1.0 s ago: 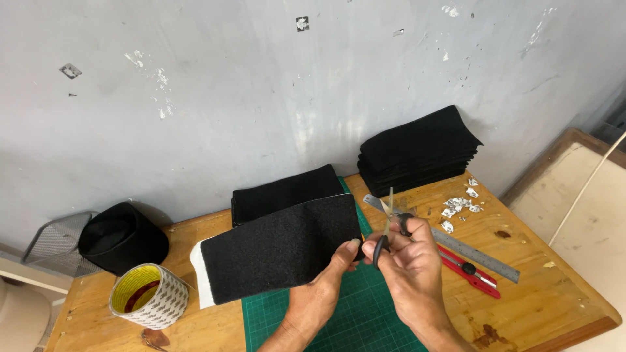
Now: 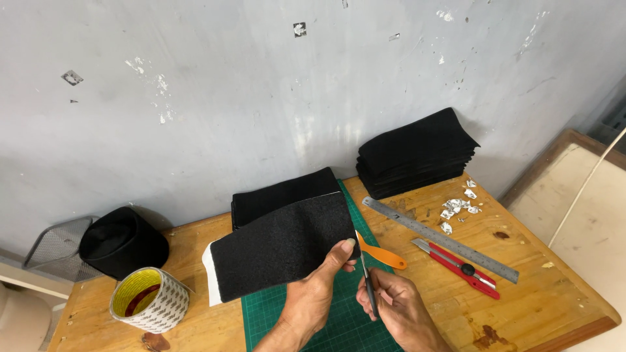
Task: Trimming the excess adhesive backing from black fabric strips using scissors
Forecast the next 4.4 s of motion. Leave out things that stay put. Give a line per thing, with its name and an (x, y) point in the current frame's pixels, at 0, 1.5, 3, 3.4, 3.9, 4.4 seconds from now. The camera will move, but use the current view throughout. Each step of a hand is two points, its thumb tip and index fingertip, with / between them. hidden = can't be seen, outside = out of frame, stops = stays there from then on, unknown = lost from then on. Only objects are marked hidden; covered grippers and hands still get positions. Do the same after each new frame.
black fabric strip with white backing: (284, 246) (305, 251) (271, 199) (274, 198) (277, 202) (277, 202)
black-handled scissors: (368, 282) (384, 268) (390, 285) (373, 282) stops
left hand: (348, 245)/(350, 250) (371, 257)/(372, 283) (317, 239)/(305, 220) (319, 241)/(314, 231) stops
right hand: (364, 287)/(364, 305) (375, 281)/(375, 289) (385, 299)/(390, 306) (368, 303)/(371, 313) (363, 299)/(365, 307) (369, 303)/(371, 312)

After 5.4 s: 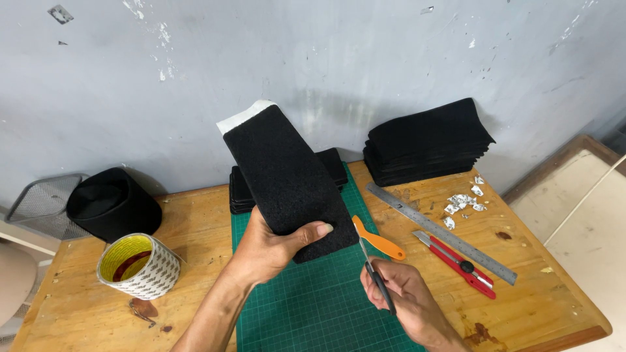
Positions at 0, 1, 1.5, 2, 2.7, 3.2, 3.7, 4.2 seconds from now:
black fabric strip with white backing: (290, 183) (295, 188) (302, 192) (304, 193) (300, 192) (296, 190) (297, 211) (277, 219)
black-handled scissors: (373, 271) (375, 270) (377, 268) (377, 261) (381, 261) (377, 261) (374, 258) (356, 268)
left hand: (327, 227)/(325, 214) (331, 233)/(328, 212) (335, 238)/(334, 224) (336, 237)/(337, 220) (333, 235)/(331, 218) (334, 233)/(328, 213) (340, 216)/(333, 216) (345, 222)/(333, 259)
right hand: (370, 285)/(374, 299) (370, 293)/(380, 301) (371, 286)/(371, 294) (371, 273)/(379, 293) (375, 277)/(374, 288) (372, 271)/(371, 291) (366, 270)/(353, 274) (347, 279)/(337, 290)

